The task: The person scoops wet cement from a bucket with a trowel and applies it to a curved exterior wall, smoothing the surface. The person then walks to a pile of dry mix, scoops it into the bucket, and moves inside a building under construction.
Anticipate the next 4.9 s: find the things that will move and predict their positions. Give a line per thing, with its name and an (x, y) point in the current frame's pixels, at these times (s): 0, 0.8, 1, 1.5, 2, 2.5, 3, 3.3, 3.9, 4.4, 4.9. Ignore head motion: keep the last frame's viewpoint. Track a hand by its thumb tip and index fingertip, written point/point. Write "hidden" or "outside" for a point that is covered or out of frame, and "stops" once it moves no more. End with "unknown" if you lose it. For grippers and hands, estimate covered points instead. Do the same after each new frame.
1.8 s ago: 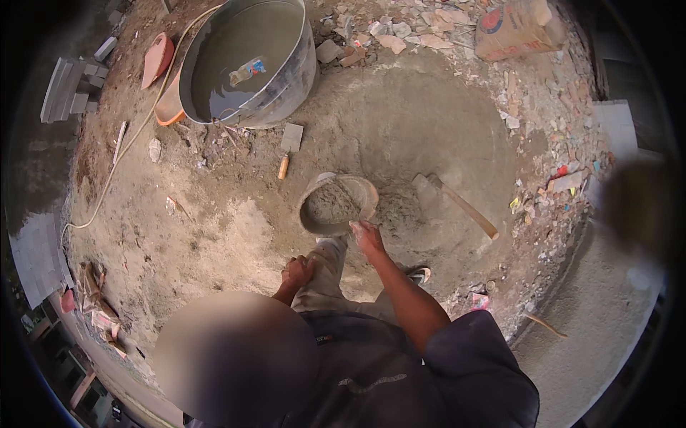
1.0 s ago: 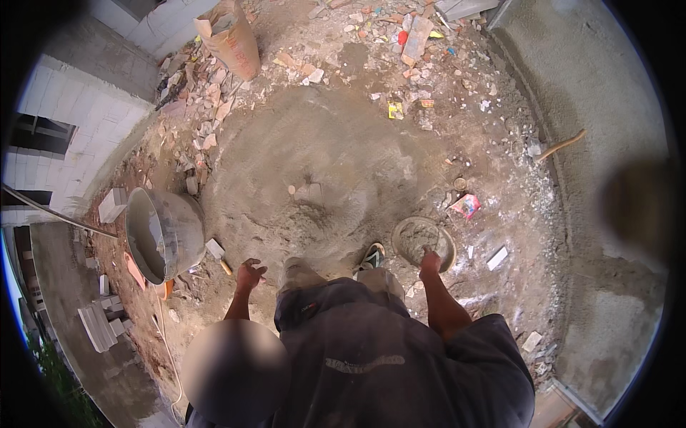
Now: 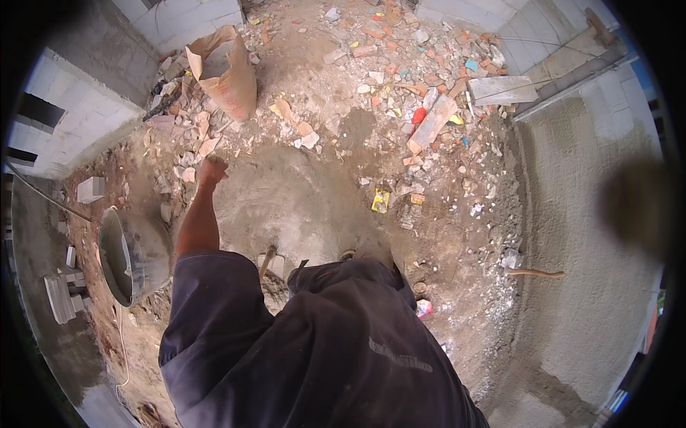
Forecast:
bucket of wet cement: hidden (410, 134) (403, 94) (379, 37) (361, 1) outside outside outside outside outside outside
left hand: (227, 165)/(223, 167) (260, 166)/(260, 167) (277, 134)/(274, 135) outside outside outside outside outside outside outside outside
right hand: (441, 321)/(432, 326) (447, 137)/(439, 147) (443, 92)/(435, 102) (408, 33)/(401, 44) outside/(377, 4) outside outside outside outside outside outside

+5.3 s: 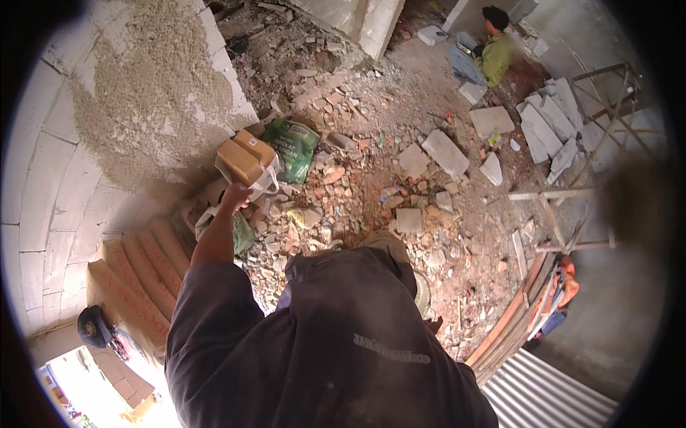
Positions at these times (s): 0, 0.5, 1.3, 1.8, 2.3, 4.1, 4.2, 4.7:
bucket of wet cement: (421, 293) (419, 191) (394, 43) outside outside outside outside outside
left hand: (253, 190)/(251, 195) (281, 130)/(278, 131) (265, 80)/(266, 83) (237, 55)/(237, 59) (208, 31)/(207, 37) (123, 16)/(113, 23) stops
right hand: (443, 318)/(429, 322) (464, 213)/(452, 219) (420, 74)/(413, 87) (392, 46)/(388, 60) (339, 3)/(334, 11) outside outside outside

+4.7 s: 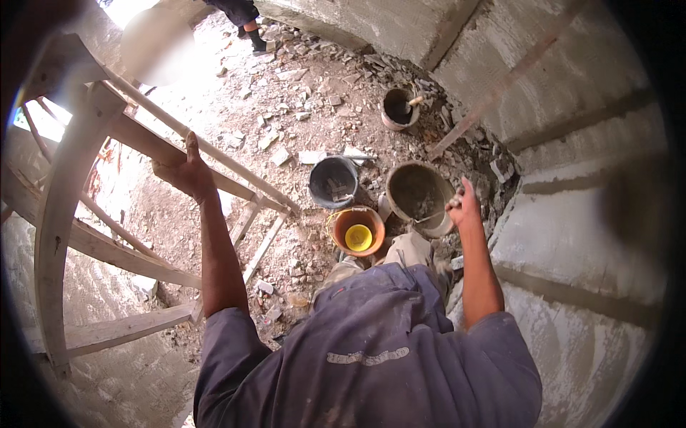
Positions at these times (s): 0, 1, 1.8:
bucket of wet cement: (419, 197) (354, 65) (354, 86)
left hand: (191, 133)/(160, 149) (144, 203)/(135, 209) (185, 160)/(167, 169)
right hand: (465, 177)/(462, 192) (370, 95)/(370, 102) (428, 239)/(432, 236)

